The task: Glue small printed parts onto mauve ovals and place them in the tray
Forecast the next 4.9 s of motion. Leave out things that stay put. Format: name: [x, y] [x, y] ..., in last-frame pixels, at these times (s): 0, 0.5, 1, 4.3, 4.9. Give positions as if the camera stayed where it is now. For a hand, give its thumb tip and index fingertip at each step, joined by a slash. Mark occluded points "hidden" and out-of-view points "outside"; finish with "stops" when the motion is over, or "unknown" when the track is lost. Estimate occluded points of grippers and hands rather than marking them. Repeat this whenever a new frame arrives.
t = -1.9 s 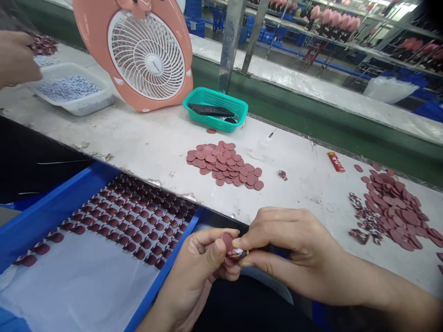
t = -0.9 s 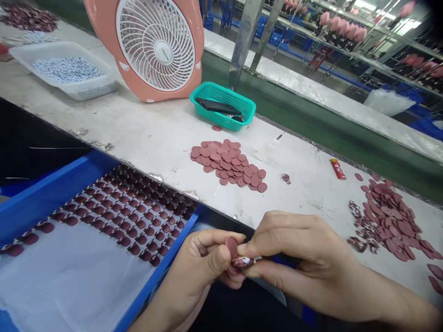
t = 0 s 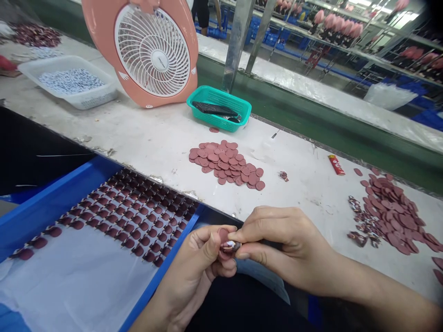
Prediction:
mauve oval: [224, 239] [220, 234] [213, 232] hidden hidden
small printed part: [230, 246] [224, 241] [216, 238] hidden hidden
left hand: [228, 235]/[233, 236] [220, 229]/[229, 230] [214, 225]/[223, 228] [3, 282]/outside [8, 272]/outside
right hand: [235, 251]/[227, 248] [230, 245]/[223, 247] [221, 245]/[219, 248] unknown

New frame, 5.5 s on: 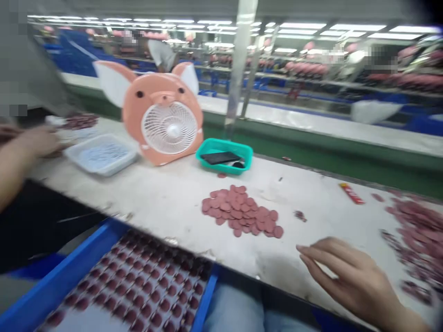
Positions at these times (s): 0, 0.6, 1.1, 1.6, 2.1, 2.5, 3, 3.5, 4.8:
mauve oval: hidden hidden hidden hidden hidden [227, 256] [247, 293] [250, 318] [256, 319]
translucent glue bottle: hidden hidden hidden hidden hidden [289, 192] [273, 269] [271, 286] outside
small printed part: hidden hidden [285, 170] [297, 197] [318, 242] stops
right hand: [315, 254]/[307, 253] [295, 159]/[297, 156] [282, 171]/[282, 164] [292, 214]/[287, 204] [275, 188]/[276, 179] [284, 188]/[280, 186] [249, 304]/[256, 270] [253, 294]/[253, 280] outside/[336, 331]

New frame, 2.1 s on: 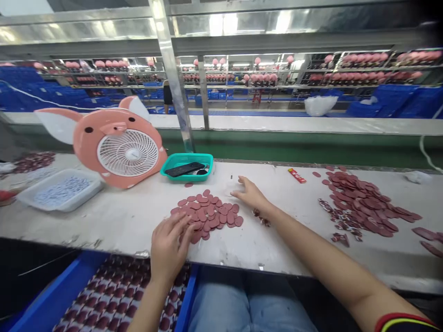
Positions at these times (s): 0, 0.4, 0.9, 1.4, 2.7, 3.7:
mauve oval: hidden [193, 258] [197, 279] [197, 297] stops
translucent glue bottle: hidden [238, 188] [214, 253] [215, 267] [261, 299] [252, 293]
left hand: [191, 226]/[191, 217] [188, 266]/[196, 260] [195, 277]/[198, 276] [209, 303]/[195, 282] [192, 302]/[202, 281] [192, 303]/[201, 282]
right hand: [232, 188]/[234, 180] [233, 186]/[232, 185] [192, 285]/[204, 258] [197, 277]/[206, 269] outside/[245, 279] [246, 327]/[235, 274]

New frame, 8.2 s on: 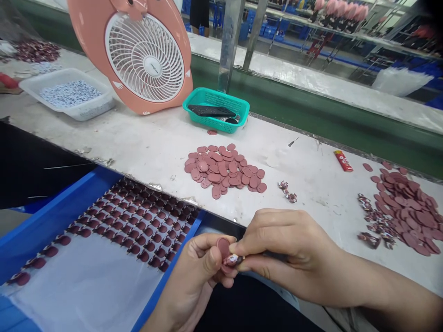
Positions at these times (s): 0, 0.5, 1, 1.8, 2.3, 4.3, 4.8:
mauve oval: [224, 251] [213, 259] [213, 270] [218, 267] [223, 253] hidden [85, 245]
small printed part: [233, 260] [223, 268] [223, 277] [225, 275] [231, 259] hidden [76, 249]
left hand: [220, 246]/[232, 248] [216, 254]/[228, 253] [215, 258]/[228, 259] [223, 255]/[229, 252] [204, 246]/[228, 232] unknown
right hand: [239, 265]/[230, 263] [234, 275]/[221, 262] [234, 282]/[227, 280] [232, 277]/[232, 276] [235, 252]/[229, 245] unknown

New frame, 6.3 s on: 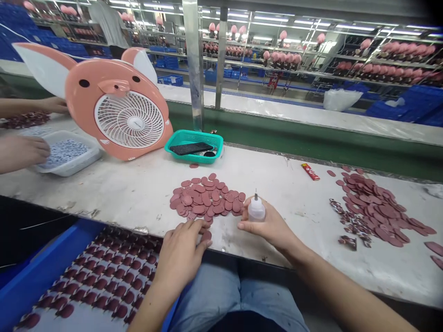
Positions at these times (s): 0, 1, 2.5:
translucent glue bottle: [256, 211] [240, 266] [274, 292]
mauve oval: [206, 235] [213, 277] [206, 277]
left hand: [207, 238]/[212, 232] [212, 289]/[218, 265] [203, 287]/[203, 263]
right hand: [235, 226]/[244, 212] [232, 257]/[224, 254] [267, 302]/[254, 266]

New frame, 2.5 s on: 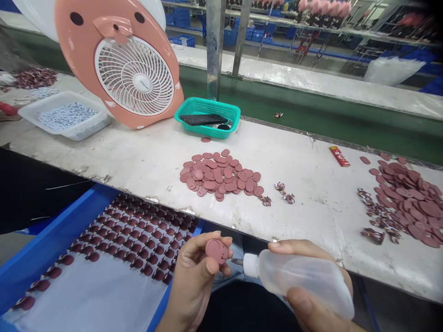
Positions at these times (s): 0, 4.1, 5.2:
mauve oval: [217, 251] [232, 253] [238, 262]
small printed part: [266, 201] [273, 202] [254, 263]
left hand: [214, 261]/[213, 237] [238, 256]/[228, 235] [234, 257]/[243, 254]
right hand: [291, 290]/[273, 249] [266, 203]/[264, 205] [251, 263]/[247, 260]

